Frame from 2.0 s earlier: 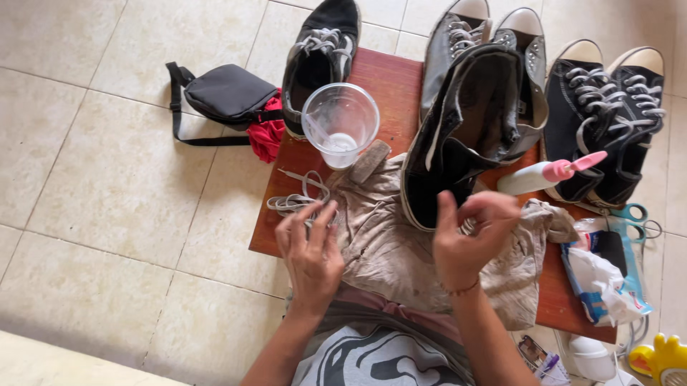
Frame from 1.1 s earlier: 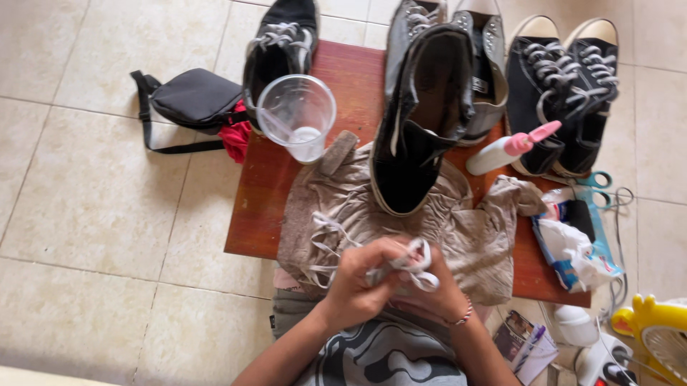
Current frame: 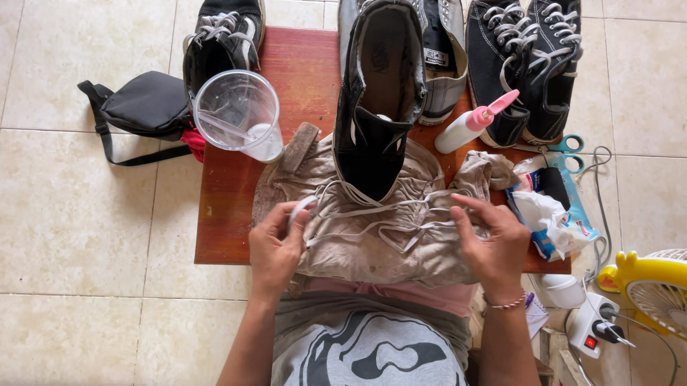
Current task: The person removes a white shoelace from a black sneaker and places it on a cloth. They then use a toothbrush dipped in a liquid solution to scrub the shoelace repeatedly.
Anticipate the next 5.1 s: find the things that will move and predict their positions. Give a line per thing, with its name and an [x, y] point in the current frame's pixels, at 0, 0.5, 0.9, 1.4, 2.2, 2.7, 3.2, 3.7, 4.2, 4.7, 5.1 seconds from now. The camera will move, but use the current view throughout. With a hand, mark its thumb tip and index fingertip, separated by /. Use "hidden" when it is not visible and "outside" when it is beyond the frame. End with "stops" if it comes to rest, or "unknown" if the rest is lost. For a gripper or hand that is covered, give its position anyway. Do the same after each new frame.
white shoelace: [376, 218] [379, 236] [377, 208] [365, 215] [387, 232] [410, 215] [375, 248] [403, 226] [381, 228] [434, 227] [443, 246]
left hand: [309, 211]/[314, 212] [360, 244]/[368, 243] [325, 228]/[344, 216] [335, 227]/[355, 226] [366, 245]/[384, 225] [342, 243]/[351, 229] [377, 256]/[389, 230] [354, 246]/[358, 204] [320, 235]/[348, 203] [393, 229]/[394, 173] [417, 214]/[445, 216]
right hand: [458, 208]/[457, 197] [386, 239]/[377, 229] [401, 216]/[398, 210] [372, 209]/[374, 209] [378, 253]/[381, 212] [491, 202]/[483, 196] [392, 247]/[416, 193] [460, 206]/[437, 222] [415, 227]/[399, 241] [484, 229]/[460, 245] [479, 235]/[454, 267]

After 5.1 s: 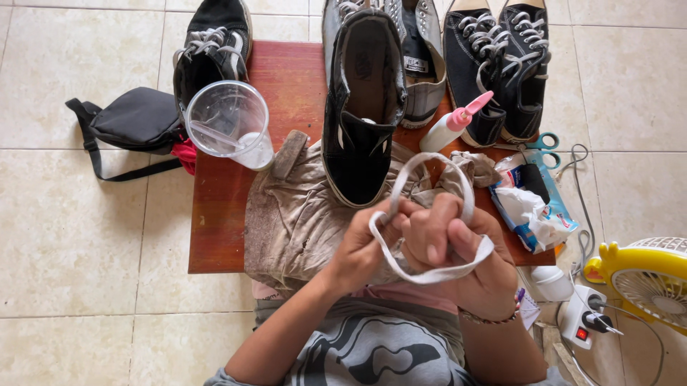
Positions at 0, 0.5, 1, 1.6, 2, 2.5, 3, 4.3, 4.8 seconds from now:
white shoelace: [424, 236] [430, 206] [422, 223] [425, 217] [450, 221] [408, 225] [384, 219] [391, 199] [358, 240]
small gray scrub brush: [289, 154] [289, 154] [289, 154] [289, 154] [289, 154] [289, 154] [289, 154] [281, 162] [371, 223]
left hand: [401, 210]/[428, 211] [392, 237]/[407, 198] [374, 229]/[406, 204] [403, 262]/[428, 220] [426, 275]/[433, 260] [391, 227]/[398, 183] [359, 231]/[368, 199] [336, 243]/[339, 235] [347, 260]/[353, 242]
right hand: [456, 223]/[435, 255] [495, 215]/[479, 220] [466, 220]/[447, 240] [473, 218]/[449, 241] [506, 216]/[488, 237] [433, 236]/[439, 207] [406, 234]/[411, 229] [286, 175]/[286, 176] [364, 231]/[371, 210]

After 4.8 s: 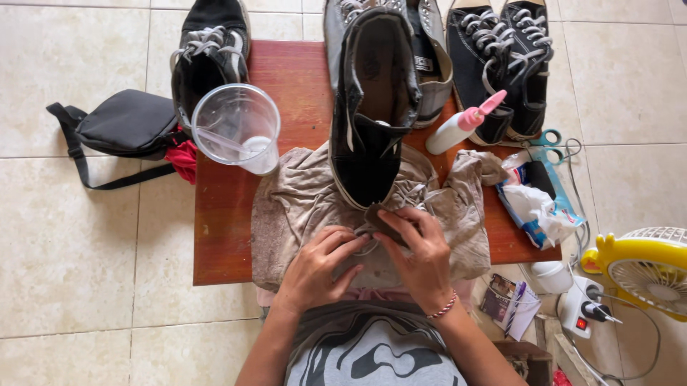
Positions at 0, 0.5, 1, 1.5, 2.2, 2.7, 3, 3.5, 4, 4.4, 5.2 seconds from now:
white shoelace: [370, 241] [382, 231] [407, 212] [410, 211] [398, 227] [399, 228] [411, 209] [411, 207] [412, 207] [396, 226] [392, 228]
small gray scrub brush: [386, 224] [410, 225] [395, 233] [395, 235] [450, 203] [450, 206] [400, 232] [408, 229] [392, 235] [439, 209] [447, 242]
left hand: [360, 262]/[366, 244] [364, 249]/[363, 251] [360, 247]/[367, 251] [358, 246]/[366, 253] [357, 248]/[368, 256] [357, 249]/[366, 256] [357, 247]/[365, 254] [358, 247]/[365, 254] [355, 249]/[363, 255] [356, 247]/[365, 255] [358, 238]/[364, 225]
right hand: [376, 232]/[384, 211] [393, 230]/[395, 214] [386, 233]/[390, 218] [388, 236]/[393, 224] [429, 210]/[436, 203] [429, 216]/[437, 211] [390, 239]/[393, 234] [391, 239]/[395, 236] [390, 239]/[395, 237] [421, 218]/[429, 215] [458, 224]/[435, 222]

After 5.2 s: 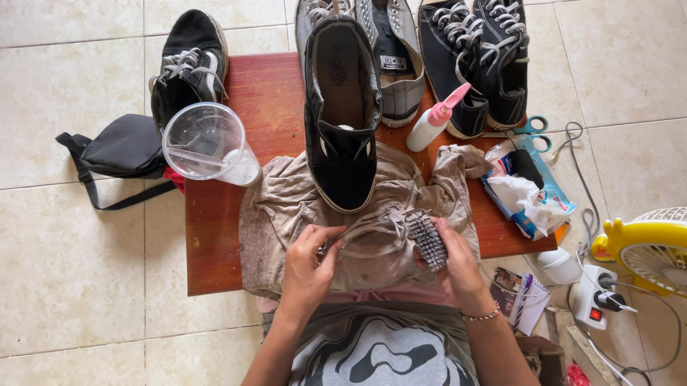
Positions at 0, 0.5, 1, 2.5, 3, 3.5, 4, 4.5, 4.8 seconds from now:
white shoelace: [374, 229] [381, 226] [382, 239] [383, 228] [372, 231] [378, 231] [372, 241] [374, 243] [389, 231]
small gray scrub brush: [427, 240] [459, 214] [399, 257] [423, 208] [397, 221] [405, 220] [390, 229] [389, 232] [437, 209]
left hand: [341, 242]/[346, 228] [334, 254]/[349, 233] [366, 252]/[373, 237] [358, 246]/[359, 246] [358, 246]/[359, 244] [358, 247]/[360, 244] [359, 250]/[360, 248] stops
right hand: [443, 221]/[421, 220] [446, 223]/[460, 192] [398, 251]/[381, 228] [412, 225]/[409, 204] [392, 230]/[390, 212] [396, 229]/[393, 212] [381, 239]/[379, 223] [381, 244]/[378, 229] [422, 217]/[428, 202]

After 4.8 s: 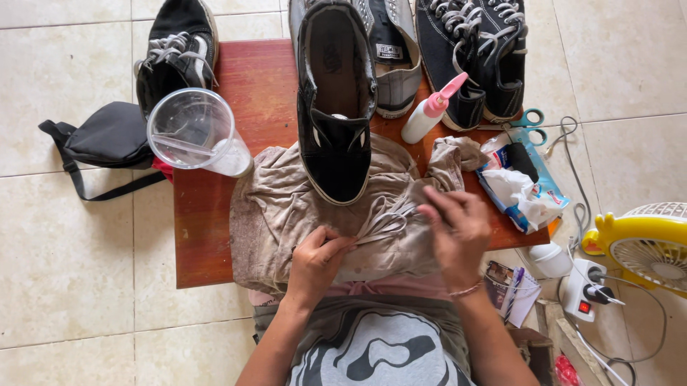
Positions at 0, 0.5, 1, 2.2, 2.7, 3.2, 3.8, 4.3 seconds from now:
white shoelace: [383, 223] [385, 223] [387, 222] [381, 227] [384, 226] [387, 226] [393, 227] [364, 253]
small gray scrub brush: [432, 200] [434, 198] [437, 197] [411, 198] [431, 194] [437, 195] [476, 189] [405, 251]
left hand: [352, 244]/[353, 242] [350, 245]/[353, 244] [351, 245]/[354, 245] [347, 247]/[352, 243] [345, 246]/[350, 242] [350, 247]/[353, 246] [347, 244]/[351, 239] [380, 259]/[377, 236]
right hand: [417, 209]/[423, 193] [420, 209]/[426, 192] [423, 205]/[428, 189] [407, 213]/[417, 194] [418, 209]/[429, 190] [426, 210]/[429, 193] [472, 194]/[471, 173] [369, 280]/[375, 234]

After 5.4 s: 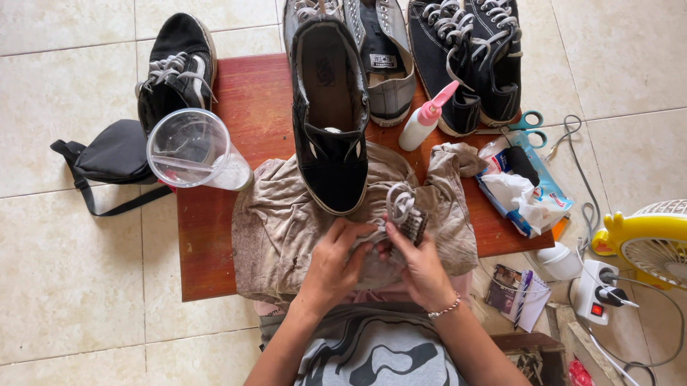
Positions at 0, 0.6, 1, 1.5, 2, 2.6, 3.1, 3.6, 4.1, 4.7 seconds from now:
white shoelace: [395, 207] [390, 210] [385, 201] [385, 224] [392, 225] [392, 222] [385, 228] [377, 233] [381, 229] [381, 222]
small gray scrub brush: [409, 223] [445, 214] [392, 222] [414, 215] [439, 209] [435, 201] [419, 205] [398, 219] [410, 220] [413, 199]
left hand: [369, 243]/[372, 219] [369, 247]/[372, 228] [370, 245]/[373, 234] [363, 248]/[372, 249] [358, 249]/[371, 250] [362, 254]/[370, 247] [368, 251]/[366, 253] [367, 249]/[361, 253] [366, 250]/[360, 254] [363, 244]/[361, 237]
right hand: [388, 218]/[384, 221] [443, 216]/[451, 186] [382, 231]/[384, 206] [402, 223]/[399, 207] [430, 222]/[429, 207] [430, 211]/[431, 196] [416, 217]/[409, 209] [398, 227]/[391, 222] [410, 233]/[405, 229] [434, 193]/[424, 180]

